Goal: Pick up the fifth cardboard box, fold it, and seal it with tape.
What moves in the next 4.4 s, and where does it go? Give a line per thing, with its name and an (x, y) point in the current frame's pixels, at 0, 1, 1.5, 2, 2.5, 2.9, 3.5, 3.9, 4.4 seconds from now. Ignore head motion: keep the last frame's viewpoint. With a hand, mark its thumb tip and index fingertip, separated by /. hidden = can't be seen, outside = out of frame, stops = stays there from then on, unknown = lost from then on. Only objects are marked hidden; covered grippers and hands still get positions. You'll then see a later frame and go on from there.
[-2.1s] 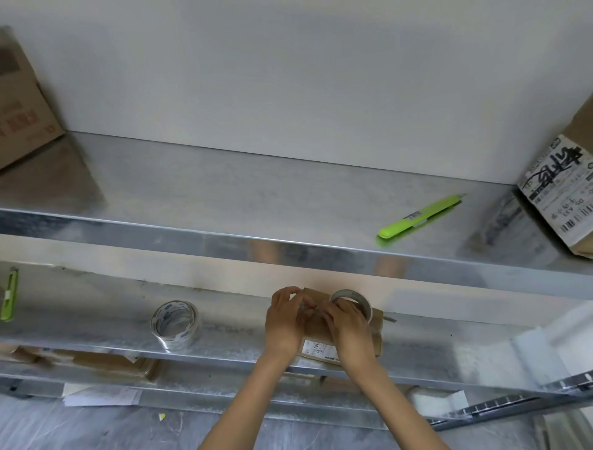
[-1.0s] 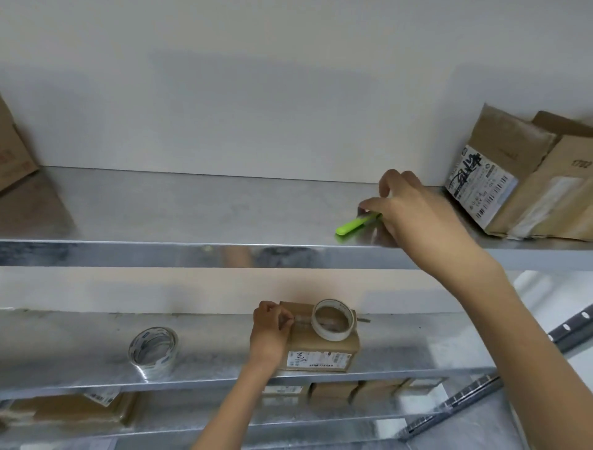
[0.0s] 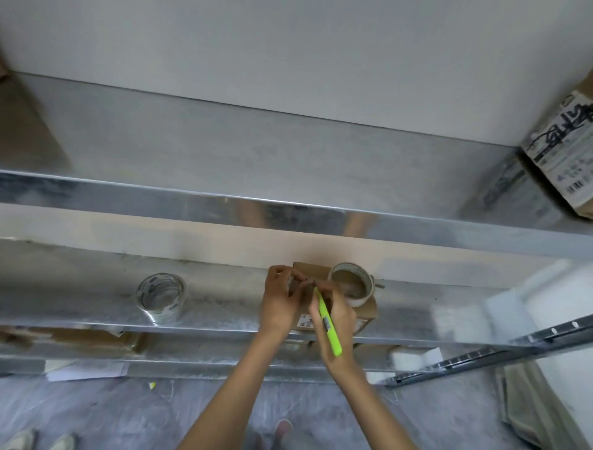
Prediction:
small cardboard box with white label: (332, 302) (333, 300) (337, 299) (337, 300) (338, 299) (327, 300) (322, 299) (331, 299) (347, 316)
green utility knife: (328, 325) (322, 324) (322, 324) (326, 326) (323, 326) (339, 323) (327, 312) (361, 321) (365, 317)
left hand: (306, 282)/(304, 282) (301, 283)/(300, 285) (301, 283)/(300, 285) (302, 283)/(300, 286) (301, 284)/(300, 286) (301, 283)/(301, 284) (298, 282)/(298, 286) (298, 280)/(296, 257) (339, 282)/(344, 278)
right hand: (314, 290)/(314, 288) (317, 298)/(314, 301) (314, 296)/(313, 298) (313, 297)/(314, 298) (314, 299)/(314, 303) (322, 291)/(324, 282) (323, 301)/(319, 288) (353, 291)/(344, 289) (346, 290)/(344, 276)

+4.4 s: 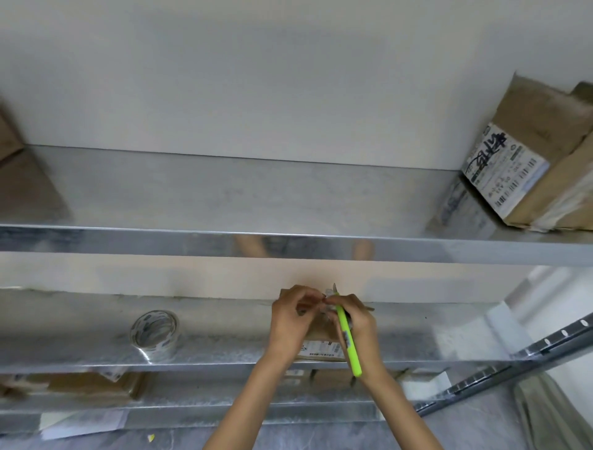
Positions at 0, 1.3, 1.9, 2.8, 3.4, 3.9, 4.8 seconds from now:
small cardboard box with white label: (321, 333) (321, 333) (321, 333) (321, 333) (324, 332) (323, 325) (313, 312)
clear tape roll with green print: (335, 302) (331, 305) (329, 305) (363, 291) (411, 191) (421, 196) (421, 196)
green utility knife: (347, 338) (347, 187) stops
left hand: (320, 305)/(323, 300) (310, 306)/(308, 307) (308, 304)/(308, 304) (333, 278)/(330, 282) (292, 296)/(285, 285) (286, 300)/(288, 301) (274, 303)/(286, 312)
right hand: (327, 312)/(321, 298) (420, 211)/(399, 205) (318, 331)/(319, 309) (349, 298)/(357, 308) (398, 189)/(411, 196) (295, 327)/(299, 304) (305, 329)/(322, 289)

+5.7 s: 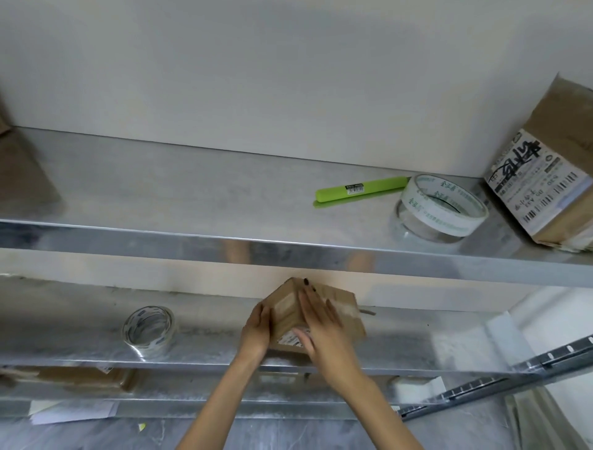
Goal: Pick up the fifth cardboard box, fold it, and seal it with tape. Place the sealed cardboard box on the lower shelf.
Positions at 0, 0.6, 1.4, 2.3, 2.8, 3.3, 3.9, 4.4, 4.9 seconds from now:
small cardboard box with white label: (308, 317) (295, 327) (306, 328) (320, 324) (311, 328) (319, 366) outside (290, 362) (284, 359)
left hand: (267, 304)/(278, 307) (263, 300)/(258, 293) (282, 289)/(278, 284) (280, 297)/(289, 306) (275, 299)/(273, 301) (267, 329)/(269, 342) outside (263, 348)/(259, 343) (257, 345)/(260, 340)
right hand: (289, 327)/(298, 289) (307, 334)/(321, 302) (263, 354)/(280, 300) (299, 323)/(296, 302) (350, 314)/(356, 301) (356, 369)/(365, 343) outside (314, 352)/(311, 352) (313, 351)/(311, 360)

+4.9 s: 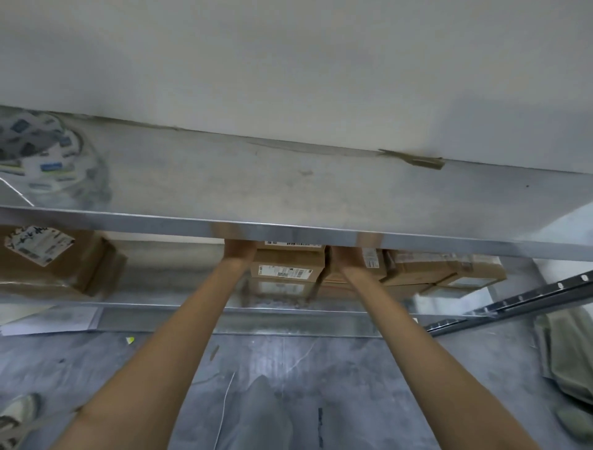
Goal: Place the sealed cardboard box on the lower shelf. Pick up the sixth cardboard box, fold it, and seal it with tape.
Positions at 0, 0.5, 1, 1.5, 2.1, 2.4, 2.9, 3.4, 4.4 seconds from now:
cardboard box with black handwriting on label: hidden hidden hidden hidden hidden hidden (294, 152) (281, 178) (298, 164)
left hand: (251, 228)/(256, 225) (292, 268)/(303, 282) unknown
right hand: (332, 240)/(331, 248) (372, 305)/(356, 296) unknown

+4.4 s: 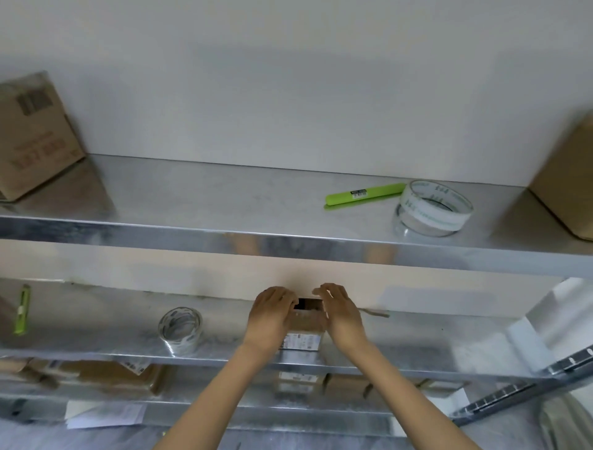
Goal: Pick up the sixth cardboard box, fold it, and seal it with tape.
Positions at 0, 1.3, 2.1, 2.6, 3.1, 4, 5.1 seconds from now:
clear tape roll with green print: (435, 206) (442, 253) (314, 327) (339, 312) (342, 321) (336, 310) (340, 321)
left hand: (290, 306)/(292, 310) (296, 295)/(303, 298) (300, 308)/(300, 308) (295, 302)/(293, 303) (265, 299)/(264, 304) (263, 303)/(270, 314) (265, 316)/(269, 317)
right hand: (319, 316)/(314, 298) (414, 247)/(410, 247) (312, 330)/(309, 296) (322, 311)/(331, 306) (316, 302)/(309, 288) (323, 299)/(341, 311) (316, 306)/(333, 320)

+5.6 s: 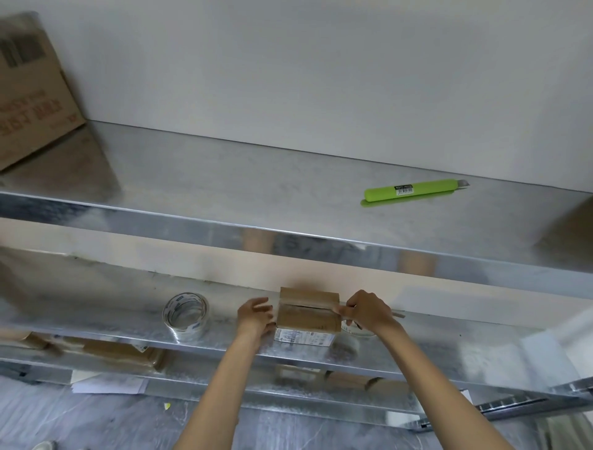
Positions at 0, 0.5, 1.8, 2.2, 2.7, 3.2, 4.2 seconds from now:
clear tape roll with green print: (358, 324) (355, 323) (390, 306) (362, 323) (362, 327) (366, 307) (363, 320)
cardboard box with black handwriting on label: (308, 317) (313, 316) (326, 326) (316, 327) (318, 327) (329, 317) (310, 324)
left hand: (262, 316)/(269, 303) (305, 293)/(307, 283) (326, 342)/(317, 298) (320, 332)/(304, 298) (315, 298)/(307, 294) (334, 327)/(336, 290) (299, 343)/(291, 306)
right hand: (333, 303)/(348, 321) (332, 304)/(346, 320) (366, 295)/(393, 307) (344, 309)/(365, 326) (342, 310)/(357, 330) (371, 288)/(381, 318) (333, 310)/(368, 322)

